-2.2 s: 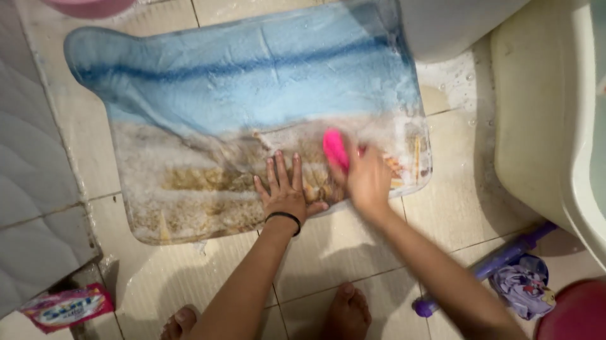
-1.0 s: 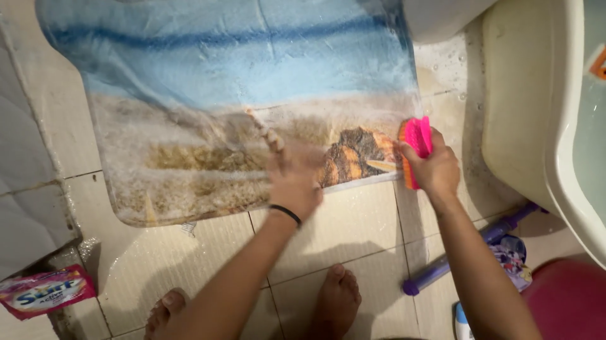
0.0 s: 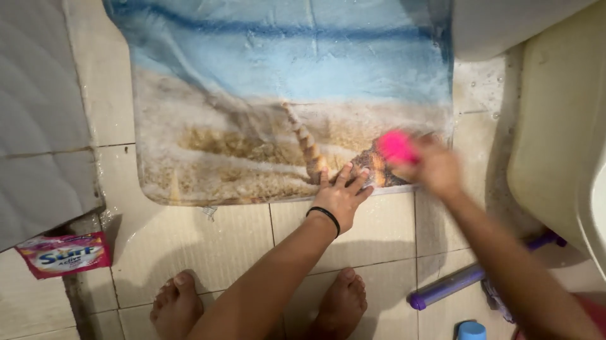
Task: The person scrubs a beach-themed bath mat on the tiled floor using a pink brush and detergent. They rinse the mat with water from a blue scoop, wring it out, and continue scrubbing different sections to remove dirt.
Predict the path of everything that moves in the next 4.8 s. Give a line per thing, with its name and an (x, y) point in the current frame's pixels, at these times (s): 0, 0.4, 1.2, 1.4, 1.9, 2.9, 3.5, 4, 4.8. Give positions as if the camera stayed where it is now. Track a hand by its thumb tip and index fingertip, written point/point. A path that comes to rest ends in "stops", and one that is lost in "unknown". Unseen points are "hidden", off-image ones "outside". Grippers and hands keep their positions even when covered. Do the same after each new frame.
pink scrub brush: (398, 148) (316, 78) (288, 99) (337, 193) (320, 110) (293, 174) (371, 174) (396, 194) (295, 192)
left hand: (349, 206)/(370, 186) (301, 174)/(261, 101) (275, 187)/(251, 103) (276, 190)/(255, 105) (274, 191)/(252, 105) (278, 195)/(258, 107) (282, 199)/(255, 108) (278, 201)/(257, 113) (278, 201)/(253, 112)
right hand: (391, 148)/(410, 127) (317, 98)/(325, 58) (296, 125)/(299, 91) (336, 210)/(325, 177) (325, 113)/(342, 109) (326, 173)/(335, 162) (369, 181)/(378, 183) (392, 201)/(387, 192) (330, 188)/(343, 186)

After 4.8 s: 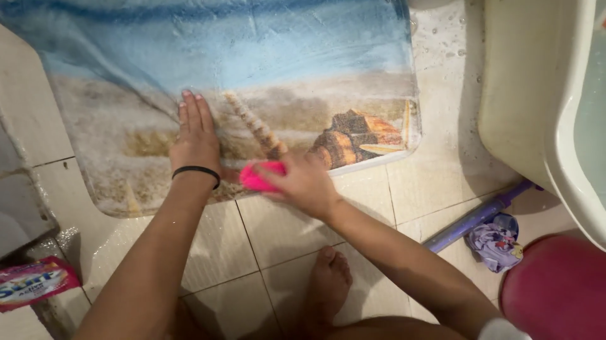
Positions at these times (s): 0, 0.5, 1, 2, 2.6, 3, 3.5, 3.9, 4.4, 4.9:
pink scrub brush: (262, 176) (449, 103) (385, 164) (335, 109) (288, 177) (364, 183) (327, 131) (330, 115) (343, 62) (303, 92)
beach-themed bath mat: (228, 82) (228, 82) (228, 82) (206, 83) (205, 82) (204, 86) (207, 87) (206, 93) (207, 90) (207, 84)
left hand: (242, 188)/(195, 97) (267, 179)/(263, 138) (296, 171)/(297, 166) (266, 158)/(264, 108) (258, 164)/(264, 106) (258, 163)/(262, 113) (282, 191)/(287, 184) (282, 189)/(285, 183) (280, 185)/(284, 177) (281, 184)/(284, 177)
right hand: (296, 165)/(311, 161) (430, 101)/(469, 83) (371, 170)/(397, 140) (324, 127)/(346, 90) (304, 193)/(286, 164) (357, 199)/(358, 166) (321, 149)/(327, 121) (328, 140)/(323, 125) (337, 89)/(343, 60) (304, 117)/(305, 81)

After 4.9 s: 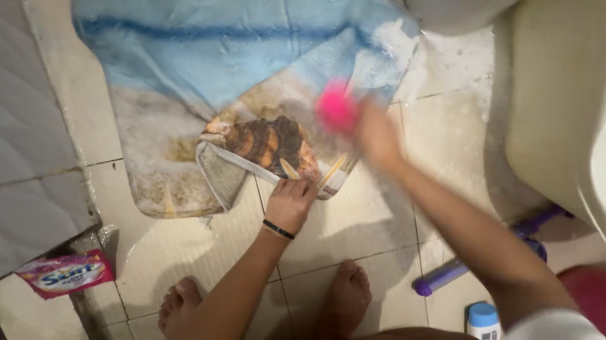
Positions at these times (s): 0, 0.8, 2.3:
pink scrub brush: (337, 108) (379, 38) (323, 206)
left hand: (308, 194)/(312, 187) (307, 189)/(310, 181) (284, 202)/(289, 201)
right hand: (336, 131)/(340, 97) (370, 59)/(391, 19) (336, 203)/(343, 179)

